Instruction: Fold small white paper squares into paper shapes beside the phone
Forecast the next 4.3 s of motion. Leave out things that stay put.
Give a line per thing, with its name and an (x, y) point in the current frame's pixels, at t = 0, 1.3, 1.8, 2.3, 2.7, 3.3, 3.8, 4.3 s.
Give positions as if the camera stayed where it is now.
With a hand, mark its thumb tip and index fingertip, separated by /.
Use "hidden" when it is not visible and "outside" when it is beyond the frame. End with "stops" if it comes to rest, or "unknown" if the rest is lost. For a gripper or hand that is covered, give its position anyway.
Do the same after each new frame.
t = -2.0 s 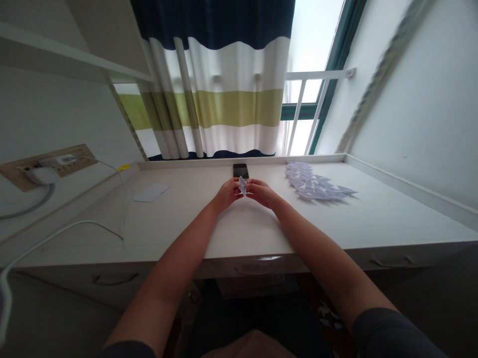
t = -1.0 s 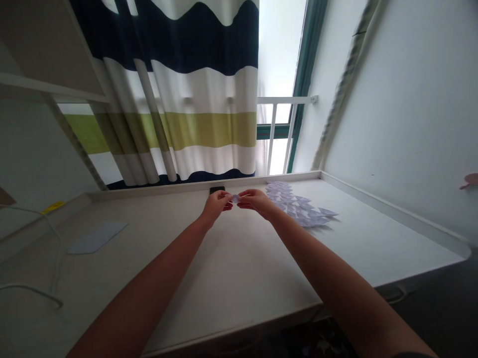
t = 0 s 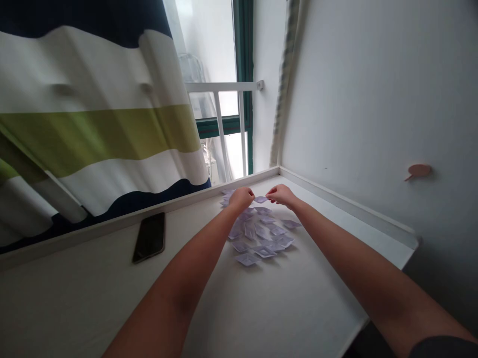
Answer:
folded white paper shape: (261, 199) (257, 204) (243, 199) hidden hidden hidden hidden hidden
left hand: (253, 197)/(254, 199) (248, 197)/(249, 199) (232, 196)/(233, 198) (56, 284)/(67, 282) outside outside outside (2, 309)/(19, 298)
right hand: (266, 198)/(266, 199) (264, 202)/(263, 204) (255, 194)/(251, 194) (76, 279)/(66, 282) outside outside outside (47, 301)/(58, 291)

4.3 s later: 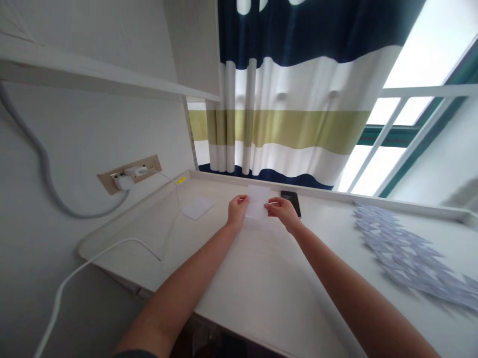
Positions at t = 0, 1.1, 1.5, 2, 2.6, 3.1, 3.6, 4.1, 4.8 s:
small white paper square: (258, 203) (327, 272) (323, 272) (332, 272) stops
left hand: (249, 198)/(248, 197) (296, 234)/(300, 234) (302, 245)/(300, 223) (307, 244)/(303, 238) (304, 242)/(302, 240) stops
right hand: (263, 205)/(267, 204) (322, 246)/(316, 239) (317, 245)/(312, 236) (314, 248)/(316, 243) (312, 250)/(314, 242) (313, 245)/(314, 244) stops

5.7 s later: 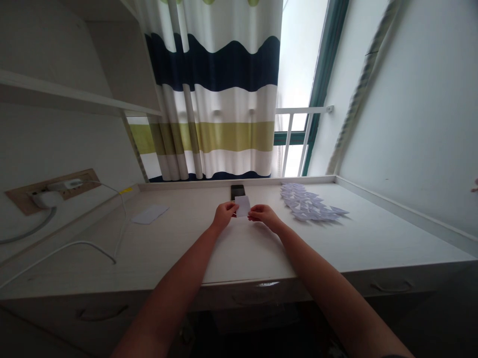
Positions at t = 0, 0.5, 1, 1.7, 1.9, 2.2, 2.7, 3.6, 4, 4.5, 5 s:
left hand: (240, 205)/(239, 208) (243, 209)/(242, 212) (243, 211)/(243, 213) (246, 212)/(244, 214) (244, 209)/(243, 212) (244, 208)/(243, 209) (243, 207)/(242, 205) (245, 210)/(243, 208) (247, 212)/(245, 211) stops
right hand: (247, 214)/(250, 213) (249, 209)/(252, 211) (252, 207)/(254, 207) (254, 203)/(255, 205) (251, 207)/(252, 206) (251, 211)/(252, 209) (251, 209)/(251, 206) (249, 209)/(248, 207) (247, 212)/(247, 208) stops

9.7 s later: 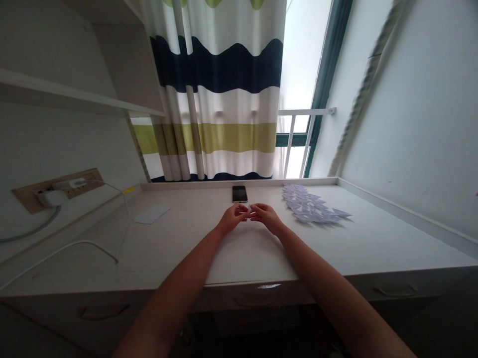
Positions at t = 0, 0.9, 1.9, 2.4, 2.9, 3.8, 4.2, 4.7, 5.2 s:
small white paper square: (247, 213) (244, 219) (243, 218) (238, 216) (240, 212) (247, 216) (247, 216) (246, 215) (243, 212)
left hand: (251, 214)/(247, 211) (246, 213)/(244, 213) (243, 208)/(241, 213) (241, 207)/(240, 211) (246, 210)/(244, 207) (251, 215)/(249, 216) (251, 217)/(250, 216) (250, 214)/(248, 214) (247, 210)/(245, 210)
right hand: (251, 206)/(249, 209) (248, 215)/(247, 214) (249, 213)/(248, 214) (245, 215)/(242, 216) (249, 214)/(242, 212) (249, 210)/(250, 211) stops

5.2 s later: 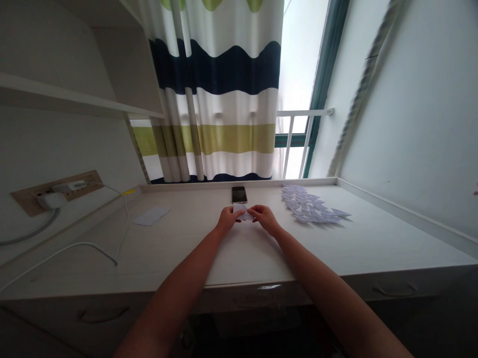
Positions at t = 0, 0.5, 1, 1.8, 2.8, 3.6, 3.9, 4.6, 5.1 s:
small white paper square: (243, 213) (243, 213) (247, 215) (249, 217) stops
left hand: (246, 211)/(244, 211) (248, 211)/(246, 212) (247, 210)/(244, 208) (248, 212)/(247, 213) (251, 216)/(249, 220) stops

